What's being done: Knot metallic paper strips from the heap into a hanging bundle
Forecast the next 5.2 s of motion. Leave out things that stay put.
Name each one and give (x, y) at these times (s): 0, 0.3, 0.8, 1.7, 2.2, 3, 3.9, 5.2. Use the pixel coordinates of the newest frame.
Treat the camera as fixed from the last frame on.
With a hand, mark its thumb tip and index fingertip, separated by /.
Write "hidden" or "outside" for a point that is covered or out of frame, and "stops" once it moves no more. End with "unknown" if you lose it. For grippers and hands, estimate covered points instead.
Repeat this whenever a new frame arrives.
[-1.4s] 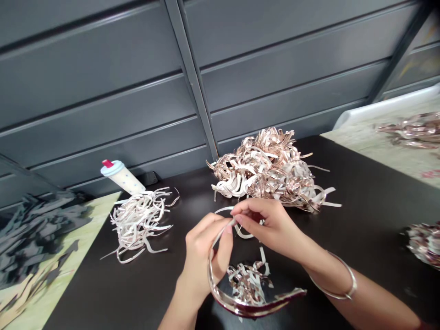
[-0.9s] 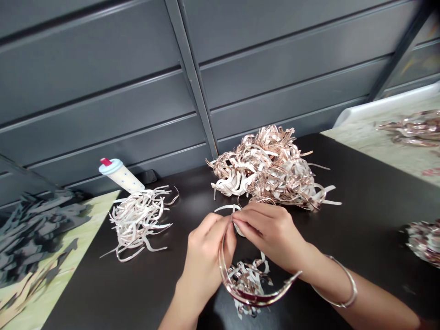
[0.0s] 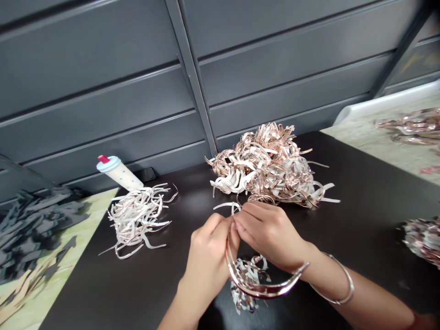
rose-gold and white paper strip: (247, 289) (235, 285) (245, 282) (224, 298) (195, 272) (226, 208) (236, 197) (223, 206)
left hand: (234, 226)/(240, 236) (229, 222)/(237, 238) (234, 224)/(240, 230) (227, 221)/(234, 231) (225, 217)/(226, 238) (235, 236)/(232, 258) (233, 228)/(244, 226) (243, 233)/(229, 207)
right hand: (237, 217)/(244, 235) (238, 212)/(235, 223) (239, 214)/(240, 228) (235, 215)/(235, 222) (227, 221)/(232, 227) (228, 239)/(234, 243) (229, 221)/(243, 230) (238, 227)/(231, 232)

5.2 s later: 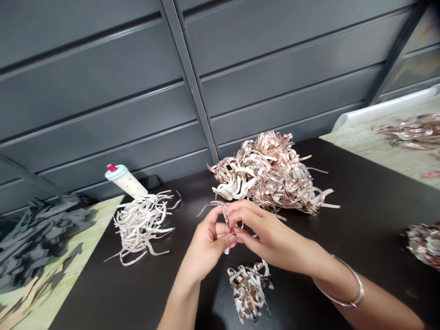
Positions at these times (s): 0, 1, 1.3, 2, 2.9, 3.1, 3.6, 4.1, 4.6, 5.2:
rose-gold and white paper strip: (224, 211) (213, 215) (215, 215) (223, 219) (216, 217) (215, 216) (218, 211) (215, 210) (225, 216) (221, 216)
left hand: (243, 236)/(231, 212) (235, 241)/(223, 218) (229, 247)/(226, 223) (233, 237)/(234, 240) (236, 237)/(240, 249) (230, 233)/(234, 227) (227, 236)/(234, 216) (230, 225)/(230, 213) (229, 233)/(233, 212) (220, 219)/(223, 221)
right hand: (239, 231)/(232, 236) (251, 231)/(231, 220) (260, 220)/(251, 207) (227, 236)/(232, 231) (233, 229)/(223, 232) (233, 230)/(221, 229) (234, 226)/(219, 220) (236, 229)/(220, 216) (251, 225)/(229, 207) (257, 222)/(239, 211)

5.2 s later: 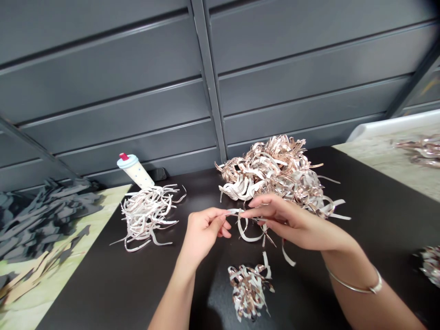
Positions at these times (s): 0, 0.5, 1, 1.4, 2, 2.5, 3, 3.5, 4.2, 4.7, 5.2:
rose-gold and white paper strip: (230, 213) (215, 221) (208, 228) (221, 229) (242, 210) (255, 206) (253, 198) (268, 207) (175, 186) (149, 214) hidden
left hand: (228, 215)/(231, 218) (215, 222)/(220, 233) (212, 228)/(213, 241) (222, 228)/(226, 236) (236, 234)/(228, 246) (217, 223)/(221, 236) (233, 237)/(245, 245) (221, 228)/(222, 243) (159, 198)/(165, 205) (132, 229)/(130, 231) (206, 229)/(208, 231)
right hand: (267, 222)/(250, 210) (275, 220)/(262, 207) (243, 222)/(242, 216) (234, 231)/(239, 238) (235, 233)/(236, 238) (250, 231)/(248, 237) (238, 228)/(245, 242) (258, 239)/(259, 249) (234, 278)/(235, 288) (277, 292)/(260, 283) (257, 236)/(254, 244)

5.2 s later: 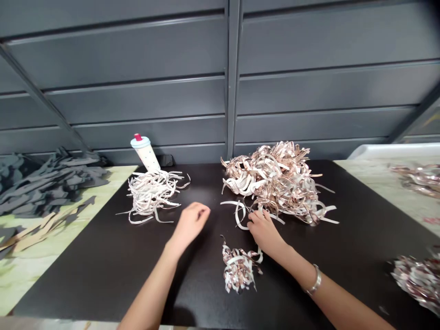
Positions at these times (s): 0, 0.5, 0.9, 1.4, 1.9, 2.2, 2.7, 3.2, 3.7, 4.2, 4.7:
rose-gold and white paper strip: (240, 225) (228, 226) (214, 216) (223, 218) (217, 245) (215, 239) (219, 214) (236, 212) (234, 220) (240, 212) (237, 214)
left hand: (208, 211)/(210, 214) (224, 216)/(225, 225) (214, 213)/(221, 216) (221, 221)/(224, 214) (232, 230)/(230, 239) (230, 229)/(229, 237) (234, 228)/(232, 238) (239, 232)/(227, 243) (245, 254)/(227, 257) (242, 246)/(229, 258) (239, 248)/(235, 260)
right hand: (252, 226)/(248, 233) (231, 238)/(228, 238) (239, 233)/(235, 233) (237, 230)/(243, 236) (239, 231)/(242, 235) (239, 231)/(242, 237) (239, 239)/(242, 249) (238, 242)/(240, 247) (239, 252)/(239, 259) (253, 249)/(252, 254) (238, 239)/(245, 246)

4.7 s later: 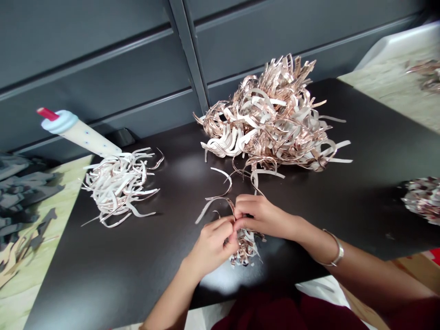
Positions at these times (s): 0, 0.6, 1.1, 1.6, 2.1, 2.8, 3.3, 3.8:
rose-gold and white paper strip: (221, 198) (213, 205) (224, 201) (218, 202) (203, 212) (211, 213) (204, 226) (215, 207)
left hand: (234, 230)/(231, 246) (239, 233)/(237, 222) (240, 231)/(239, 221) (238, 234)/(233, 220) (232, 228)/(219, 211) (226, 244)/(229, 221) (230, 227)/(221, 227) (225, 221)/(228, 228)
right hand: (230, 226)/(241, 227) (232, 221)/(233, 224) (234, 217)/(230, 222) (239, 215)/(227, 218) (234, 220)/(226, 219) (248, 203)/(248, 203) (251, 216)/(254, 223) (268, 205)/(284, 218)

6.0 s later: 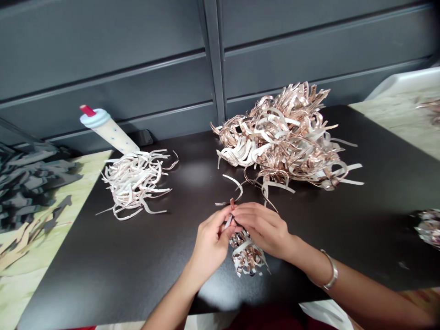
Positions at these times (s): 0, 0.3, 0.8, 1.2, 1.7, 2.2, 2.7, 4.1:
rose-gold and white paper strip: (231, 210) (230, 210) (228, 215) (215, 215) (199, 235) (197, 218) (211, 228) (207, 221)
left hand: (234, 225)/(236, 207) (235, 224)/(236, 205) (225, 215)/(232, 218) (225, 221)/(230, 224) (234, 256)/(235, 263) (175, 200)/(173, 201) (194, 204)/(190, 203) (223, 228)/(215, 225)
right hand: (244, 224)/(232, 224) (249, 213)/(236, 209) (252, 219)/(236, 208) (259, 221)/(248, 208) (263, 220)/(253, 208) (255, 264)/(232, 255) (235, 229)/(227, 222) (222, 224)/(223, 226)

